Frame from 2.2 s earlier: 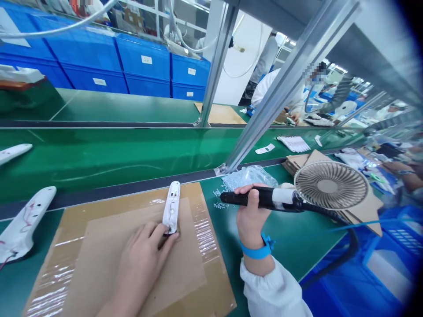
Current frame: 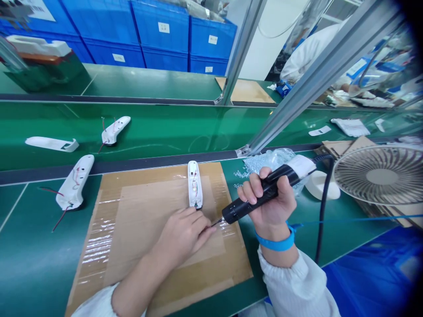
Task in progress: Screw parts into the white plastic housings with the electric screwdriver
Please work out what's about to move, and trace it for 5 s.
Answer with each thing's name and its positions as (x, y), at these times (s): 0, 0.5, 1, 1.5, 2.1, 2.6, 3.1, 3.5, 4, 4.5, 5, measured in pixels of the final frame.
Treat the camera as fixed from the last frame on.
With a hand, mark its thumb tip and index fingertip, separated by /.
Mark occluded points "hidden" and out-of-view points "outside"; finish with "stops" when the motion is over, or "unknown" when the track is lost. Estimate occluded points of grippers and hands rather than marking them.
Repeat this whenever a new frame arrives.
black electric screwdriver: (268, 189) (268, 187) (267, 184) (271, 186) (273, 201) (239, 199) (232, 183) (231, 182) (258, 225) (275, 236) (272, 225)
white plastic housing with wires: (195, 185) (195, 186) (195, 186) (195, 186) (191, 183) (187, 183) (183, 183) (181, 185) (174, 189) (162, 190) (162, 190)
white plastic housing with wires: (116, 130) (116, 130) (139, 130) (123, 176) stops
left hand: (215, 224)/(205, 232) (195, 198)/(188, 202) (138, 146)/(131, 145) (130, 197)/(119, 199) (191, 208)/(192, 189) (193, 209)/(194, 190) (193, 209)/(195, 189) (193, 209)/(195, 189) (193, 204)/(193, 189) (213, 225)/(207, 223) (206, 222)/(202, 220)
right hand: (285, 175)/(263, 179) (284, 172)/(265, 174) (280, 169)/(263, 173) (287, 172)/(265, 174) (224, 190)/(233, 192) (202, 188)/(211, 191) (196, 180)/(208, 184) (191, 179)/(204, 183) (220, 212)/(231, 214) (226, 215)/(233, 216) (233, 207)/(238, 207)

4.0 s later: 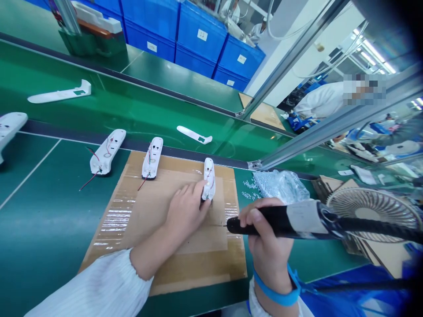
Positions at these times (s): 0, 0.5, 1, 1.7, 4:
black electric screwdriver: (284, 221) (312, 225) (313, 216) (253, 182) (288, 161)
white plastic housing with wires: (209, 179) (208, 176) (208, 176) (209, 175) (8, 145)
left hand: (205, 199)/(207, 185) (221, 221)/(216, 218) (214, 217)/(213, 214) (205, 201)/(207, 185) (212, 179)/(205, 179)
right hand: (251, 206)/(257, 210) (269, 206)/(273, 208) (280, 200)/(281, 201) (219, 174)/(225, 177) (277, 146)/(273, 154)

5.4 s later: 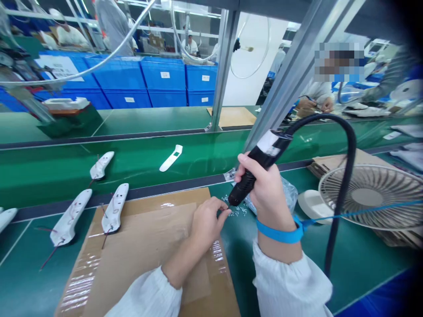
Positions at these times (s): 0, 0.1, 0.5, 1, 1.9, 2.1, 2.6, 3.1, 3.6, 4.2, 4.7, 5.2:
black electric screwdriver: (258, 167) (265, 166) (286, 164) (263, 174) (189, 227) (186, 225) (188, 218) (193, 210) (273, 200) (268, 197) (316, 210) (318, 209)
white plastic housing with wires: (102, 165) (102, 165) (113, 164) (117, 162) (169, 213) (170, 213) (174, 211) (177, 209) (176, 215) (180, 215) stops
left hand: (227, 213)/(228, 213) (221, 214)/(221, 209) (113, 175)/(105, 178) (129, 172)/(123, 173) (184, 238)/(186, 240) (184, 238)/(186, 240) (184, 239)/(187, 239) (184, 239)/(186, 240) (178, 239)/(180, 244) (176, 237)/(178, 242) (253, 221)/(244, 196) (251, 244)/(246, 215)
right hand: (238, 154)/(242, 164) (243, 153)/(248, 163) (258, 152)/(262, 159) (257, 153)/(260, 161) (165, 223)/(171, 223) (165, 220)/(170, 221) (163, 215)/(176, 216) (164, 214)/(177, 214) (257, 187)/(264, 185) (254, 183)/(261, 184) (303, 192)/(307, 194) (302, 192)/(302, 193)

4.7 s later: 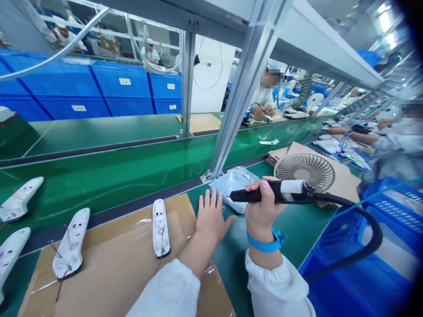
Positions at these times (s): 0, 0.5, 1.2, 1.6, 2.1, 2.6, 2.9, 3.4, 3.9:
black electric screwdriver: (272, 192) (273, 191) (261, 189) (266, 192) (268, 192) (272, 190) (275, 189) (257, 194) (208, 233)
white plastic housing with wires: (21, 199) (21, 199) (21, 199) (21, 199) (21, 199) (21, 199) (21, 199) (136, 183) (112, 229)
left hand: (232, 215)/(221, 195) (233, 238)/(225, 212) (211, 251)/(213, 246) (214, 212)/(216, 211) (212, 216)/(215, 217) (222, 222)/(221, 218) (155, 188)/(152, 186) (136, 198)/(132, 196) (157, 255)/(151, 234)
right hand: (262, 180)/(265, 181) (261, 180)/(262, 181) (252, 179)/(253, 180) (260, 183)/(257, 183) (260, 183)/(257, 184) (272, 180)/(265, 183) (276, 182)/(269, 184) (264, 183)/(260, 185) (197, 222)/(196, 217)

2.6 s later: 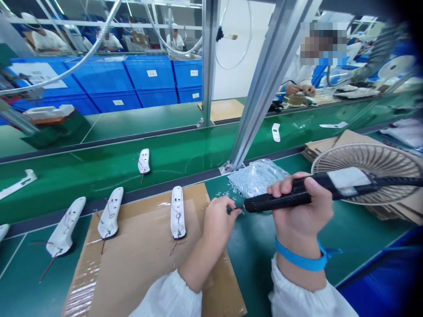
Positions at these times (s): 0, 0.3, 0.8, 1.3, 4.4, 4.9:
black electric screwdriver: (307, 191) (312, 190) (284, 193) (210, 239) (268, 187) (251, 192)
white plastic housing with wires: (143, 161) (143, 161) (153, 169) (139, 207) (141, 203) (165, 209)
left hand: (239, 216)/(238, 212) (174, 175)/(172, 173) (159, 182)/(156, 180) (175, 235)/(170, 217) (143, 226)/(138, 231) (175, 229)/(174, 232)
right hand: (308, 178)/(298, 181) (315, 181)/(304, 182) (296, 181)/(289, 183) (197, 225)/(201, 215) (243, 177)/(251, 182) (231, 182)/(235, 183)

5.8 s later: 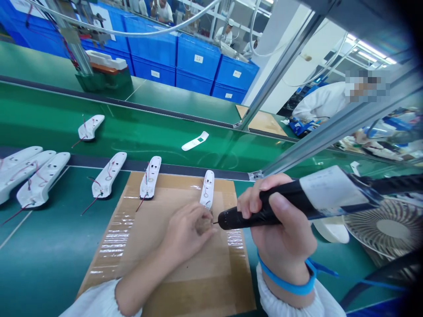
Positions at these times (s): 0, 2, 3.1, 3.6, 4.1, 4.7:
black electric screwdriver: (294, 201) hidden (320, 242) (309, 237) (259, 200) (248, 202)
white plastic housing with wires: (208, 190) (213, 197) (210, 196) stops
left hand: (209, 224)/(208, 222) (202, 221)/(199, 225) (222, 234)/(216, 237) (213, 229)/(211, 225) (205, 220)/(207, 203) (204, 221)/(208, 207)

